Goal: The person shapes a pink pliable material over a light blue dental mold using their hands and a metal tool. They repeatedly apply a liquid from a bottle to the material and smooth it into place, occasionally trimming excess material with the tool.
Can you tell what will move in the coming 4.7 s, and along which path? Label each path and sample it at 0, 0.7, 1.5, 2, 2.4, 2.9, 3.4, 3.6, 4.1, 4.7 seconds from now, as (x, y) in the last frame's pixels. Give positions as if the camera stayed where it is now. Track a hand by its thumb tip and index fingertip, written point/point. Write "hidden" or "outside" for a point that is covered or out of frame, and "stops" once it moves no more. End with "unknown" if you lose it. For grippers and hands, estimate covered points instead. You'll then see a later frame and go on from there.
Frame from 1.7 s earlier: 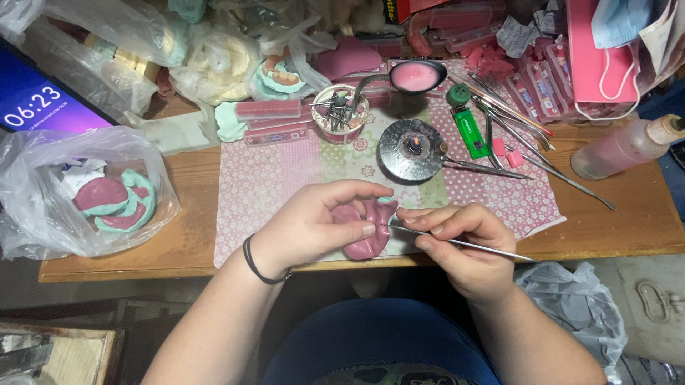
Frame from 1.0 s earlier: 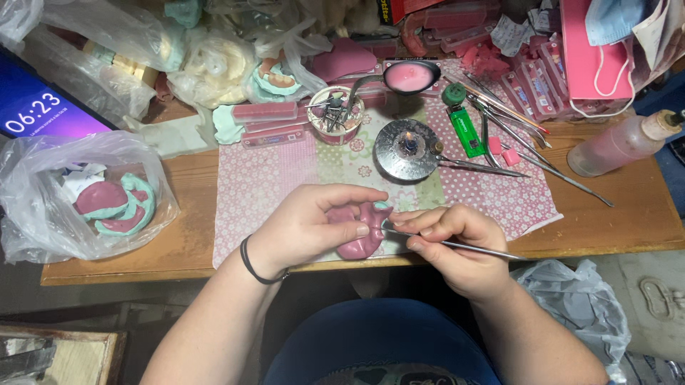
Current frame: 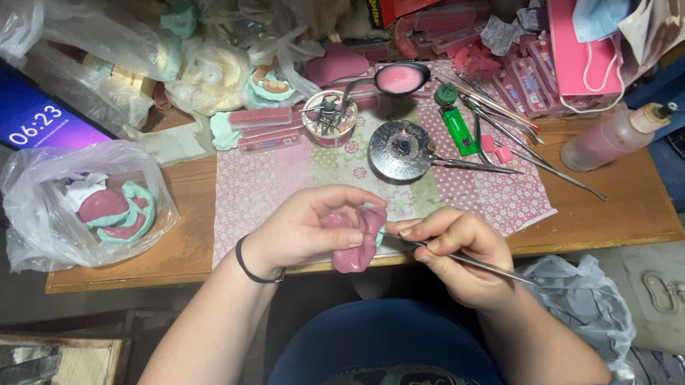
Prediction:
light blue dental mold with pink wax: (356, 237) (374, 219) (377, 221) (383, 205) (382, 212) (379, 218) (376, 223) (377, 223) (380, 226) (389, 221)
metal scalpel: (458, 258) (623, 182) (476, 237) (539, 229) (637, 171) (530, 238) (453, 240) (452, 241) (458, 236) (460, 254)
plastic nozzle bottle with pink liquid: (612, 139) (609, 144) (434, 218) (492, 206) (618, 141) stops
left hand: (367, 242)/(382, 201) (379, 223)/(385, 170) (383, 228)/(375, 147) (388, 213)/(397, 173) (390, 200)/(399, 195) (388, 205)/(405, 192) (389, 204)/(403, 185) (389, 205)/(403, 185) (394, 212)/(404, 187) (397, 208)/(410, 180)
right hand: (418, 256)/(432, 254) (576, 157)/(645, 163) (426, 245)/(471, 236) (478, 232)/(532, 224) (590, 154)/(654, 156) (508, 224)/(502, 187) (409, 229)/(429, 233) (411, 224)/(428, 230) (418, 226)/(437, 231) (423, 228)/(441, 236)

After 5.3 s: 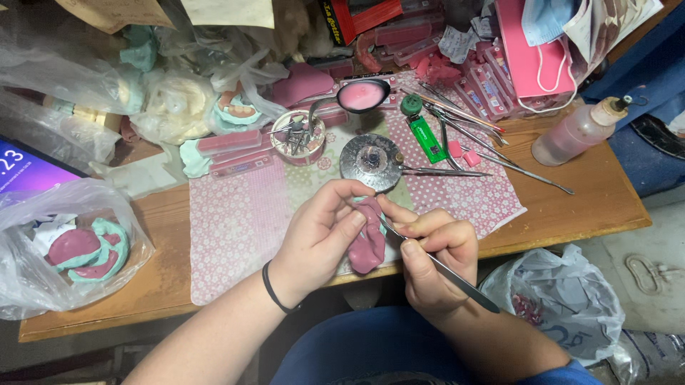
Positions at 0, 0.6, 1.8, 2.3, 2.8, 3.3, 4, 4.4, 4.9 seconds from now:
light blue dental mold with pink wax: (366, 234) (359, 227) (348, 260) (347, 254) (353, 237) (345, 235) stops
metal scalpel: (440, 265) (456, 243) (484, 209) (417, 233) (420, 220) (441, 244) (441, 253) (435, 256) (435, 246)
left hand: (362, 216)/(369, 196) (359, 208)/(370, 185) (366, 247)/(375, 232) (363, 243)/(353, 205) (375, 274)/(368, 217) (357, 253)/(357, 227) (358, 250)/(358, 227) (354, 249)/(356, 227) (350, 249)/(356, 230)
right hand: (408, 246)/(424, 248) (434, 227)/(450, 233) (457, 204)/(480, 208) (372, 239)/(401, 226) (372, 217)/(402, 206) (404, 241)/(396, 209) (387, 249)/(409, 247) (380, 249)/(398, 253) (386, 249)/(401, 250)

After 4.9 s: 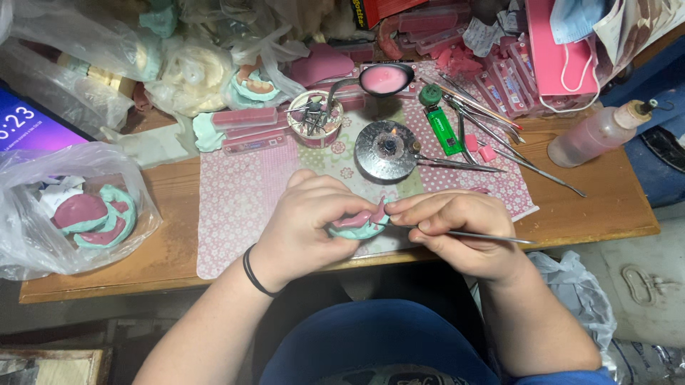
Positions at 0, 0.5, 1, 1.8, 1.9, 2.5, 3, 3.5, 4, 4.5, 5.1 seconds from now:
light blue dental mold with pink wax: (359, 221) (364, 219) (362, 214) (387, 212) (386, 214) (385, 222) (351, 195) (345, 166) (345, 161) (346, 178) (343, 186)
metal scalpel: (455, 233) (431, 236) (430, 229) (451, 223) (450, 222) (453, 237) (613, 168) (492, 235) (445, 232) (510, 223) (633, 182)
plastic nozzle bottle with pink liquid: (596, 135) (596, 135) (596, 135) (596, 135) (596, 135) (596, 135) (598, 137) (450, 210) (401, 210) (471, 191) (586, 134)
left hand: (364, 232)/(372, 213) (370, 229)/(367, 213) (373, 244)/(362, 205) (397, 233)/(386, 225) (397, 238)/(386, 225) (401, 238)/(395, 177) (367, 191)/(355, 160) (325, 150)/(338, 129) (274, 139)/(327, 123) (360, 180)/(342, 138) (355, 189)/(348, 158)
right hand: (404, 234)/(419, 236) (382, 238)/(398, 231) (384, 221)/(415, 224) (411, 212)/(432, 204) (398, 215)/(427, 202) (404, 219)/(449, 205) (568, 146)/(637, 151) (434, 239)/(487, 224) (394, 228)/(441, 231) (443, 206)/(500, 215) (623, 147)/(664, 150)

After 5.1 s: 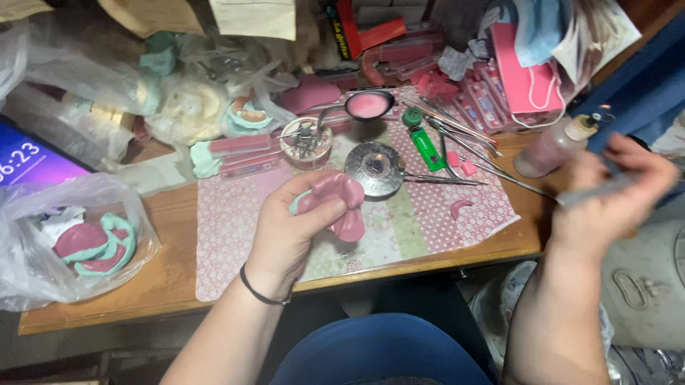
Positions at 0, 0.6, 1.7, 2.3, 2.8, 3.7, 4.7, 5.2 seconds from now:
light blue dental mold with pink wax: (333, 204) (336, 207) (339, 215) (339, 220) (338, 222) (346, 223) (357, 212) (363, 214)
metal scalpel: (599, 188) (422, 248) (418, 260) (422, 255) (429, 253) (571, 171) (446, 243) (449, 240)
plastic nozzle bottle with pink liquid: (553, 148) (553, 148) (553, 148) (553, 148) (553, 148) (556, 147) (405, 226) (404, 223)
left hand: (344, 207)/(336, 178) (348, 206)/(335, 176) (348, 211)/(339, 183) (352, 216)/(342, 185) (353, 220)/(344, 187) (350, 222)/(355, 202) (366, 232)/(331, 178) (378, 251)/(331, 173)
right hand: (587, 157)/(622, 159) (385, 242)/(391, 229) (374, 244)/(392, 248) (387, 247)/(404, 250) (393, 247)/(413, 249) (537, 158)/(587, 158) (396, 248)/(442, 241) (399, 246)/(444, 238)

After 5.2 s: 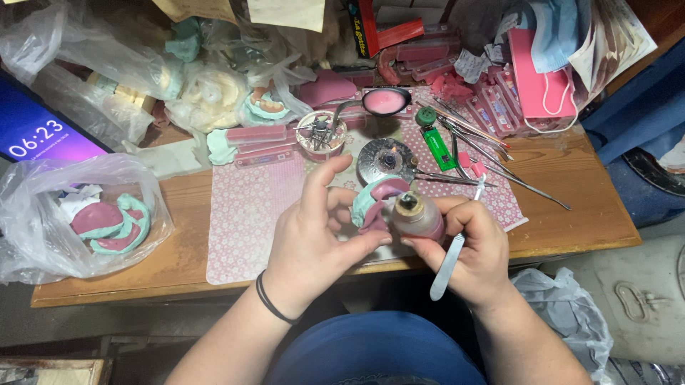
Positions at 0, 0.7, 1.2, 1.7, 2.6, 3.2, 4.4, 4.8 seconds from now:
light blue dental mold with pink wax: (377, 205) (373, 221) (368, 215) (373, 209) (371, 214) (373, 211) (371, 215) (375, 205)
metal scalpel: (459, 236) (581, 188) (521, 208) (452, 230) (441, 234) (442, 247) (612, 204) (576, 192)
plastic nozzle bottle with pink liquid: (416, 216) (568, 153) (571, 146) (571, 146) (571, 146) (571, 146) (571, 146) (559, 157)
left hand: (390, 243)/(347, 164) (378, 220)/(377, 199) (384, 213)/(383, 198) (384, 217)/(381, 191) (381, 219)/(384, 195) (384, 217)/(377, 193) (378, 206)/(381, 202) (373, 203)/(370, 174)
right hand: (409, 240)/(454, 233) (547, 162)/(602, 168) (633, 168)/(651, 173) (424, 227)/(427, 209) (402, 226)/(417, 228) (405, 230)/(420, 235) (608, 162)/(630, 176) (535, 169)/(591, 178)

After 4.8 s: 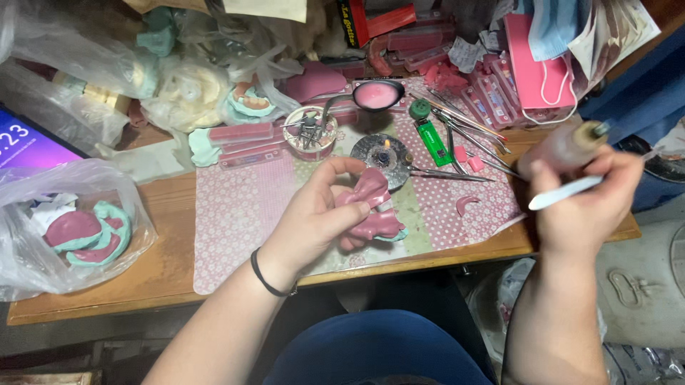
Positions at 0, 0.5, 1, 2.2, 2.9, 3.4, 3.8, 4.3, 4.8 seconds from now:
light blue dental mold with pink wax: (370, 207) (373, 210) (373, 209) (369, 222) (367, 223) (369, 224) (372, 229) stops
metal scalpel: (578, 187) (468, 221) (473, 227) (446, 238) (429, 255) (426, 246) (441, 251) (442, 254) (446, 247)
plastic nozzle bottle with pink liquid: (562, 152) (422, 212) (427, 217) (577, 144) stops
left hand: (369, 206)/(364, 175) (371, 210)/(354, 159) (368, 208)/(353, 159) (375, 210)/(381, 202) (372, 210)/(380, 194) (370, 211)/(373, 192) (381, 212)/(388, 202) stops
right hand: (535, 164)/(595, 172) (418, 235)/(460, 228) (427, 242)/(466, 235) (412, 233)/(420, 214) (385, 229)/(393, 241) (392, 229)/(403, 237) (402, 236)/(417, 241) (410, 243)/(427, 247) (409, 237)/(424, 241)

